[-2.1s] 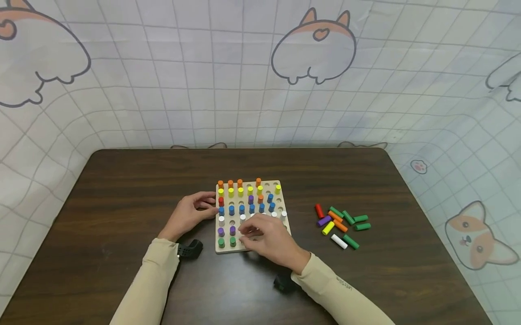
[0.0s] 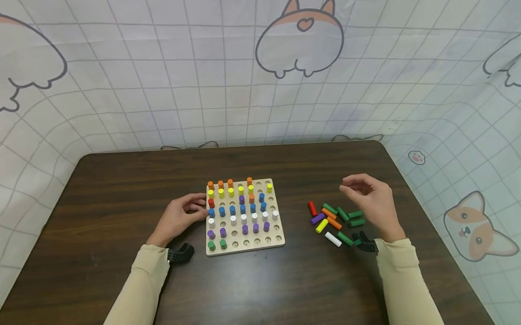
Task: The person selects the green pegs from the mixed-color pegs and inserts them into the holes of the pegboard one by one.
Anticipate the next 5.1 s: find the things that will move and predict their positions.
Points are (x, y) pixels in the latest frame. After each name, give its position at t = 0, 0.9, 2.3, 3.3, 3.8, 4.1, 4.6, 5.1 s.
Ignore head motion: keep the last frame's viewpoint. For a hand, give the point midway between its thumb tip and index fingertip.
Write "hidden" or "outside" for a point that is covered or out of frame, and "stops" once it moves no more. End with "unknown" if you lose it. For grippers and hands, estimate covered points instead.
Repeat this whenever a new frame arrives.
green peg: (343, 214) (343, 214) (340, 206) (339, 200) (327, 200) (316, 202) (300, 207) (275, 216)
right hand: (338, 185) (337, 203) (336, 205) (335, 198) (323, 200) (313, 202) (298, 207) (275, 215)

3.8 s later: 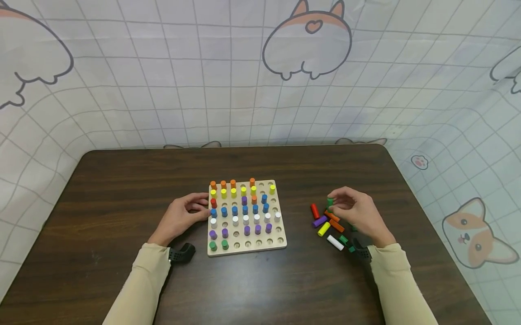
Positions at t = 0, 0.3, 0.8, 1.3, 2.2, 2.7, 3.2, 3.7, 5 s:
green peg: (331, 203) (320, 205) (303, 210) (279, 218) (249, 229) (247, 235) (245, 238) (240, 241) (237, 242)
right hand: (326, 203) (316, 205) (301, 209) (277, 217) (248, 230) (246, 235) (243, 237) (238, 240) (237, 240)

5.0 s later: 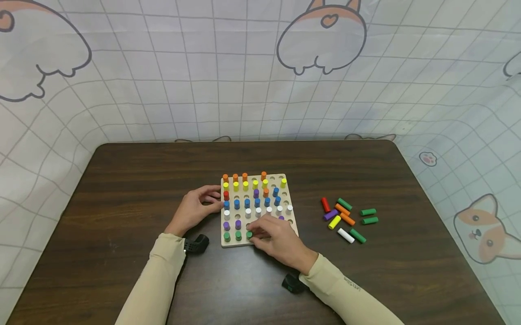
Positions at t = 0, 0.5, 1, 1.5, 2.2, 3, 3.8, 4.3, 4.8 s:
right hand: (249, 233) (250, 234) (259, 232) (281, 214) (309, 195) (335, 189) (340, 195) (340, 198) (339, 201)

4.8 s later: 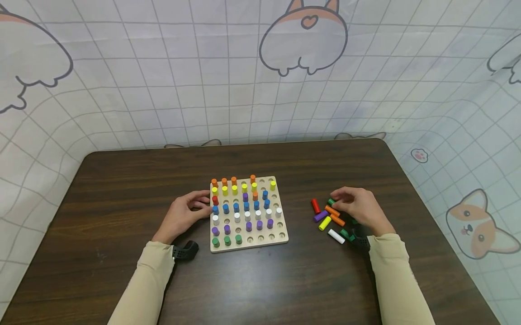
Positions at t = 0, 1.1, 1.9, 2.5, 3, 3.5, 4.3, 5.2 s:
green peg: (334, 203) (335, 199) (333, 197) (329, 198) (323, 199) (313, 202) (299, 206) (262, 232)
right hand: (329, 200) (332, 197) (330, 193) (325, 194) (318, 195) (310, 197) (295, 200) (261, 228)

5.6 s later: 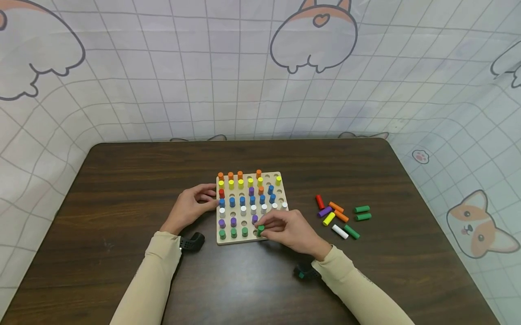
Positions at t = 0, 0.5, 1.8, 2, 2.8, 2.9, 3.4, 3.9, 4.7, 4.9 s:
right hand: (259, 227) (256, 228) (261, 227) (268, 222) (309, 201) (315, 200) (343, 192) (354, 192) stops

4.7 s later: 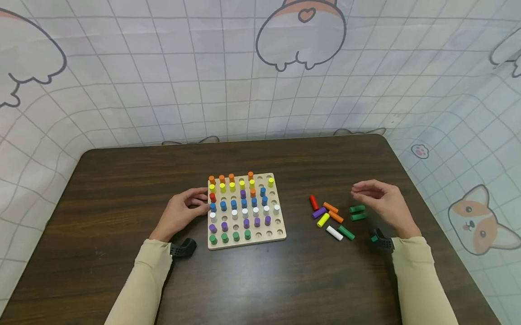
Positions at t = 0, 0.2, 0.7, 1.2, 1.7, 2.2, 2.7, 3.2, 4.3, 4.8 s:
green peg: (357, 209) (357, 209) (357, 209) (357, 207) (355, 206) (352, 206) (351, 204) (346, 201) (323, 203) (312, 205)
right hand: (349, 191) (347, 195) (352, 202) (352, 202) (349, 203) (346, 203) (345, 201) (341, 199) (321, 204) (310, 206)

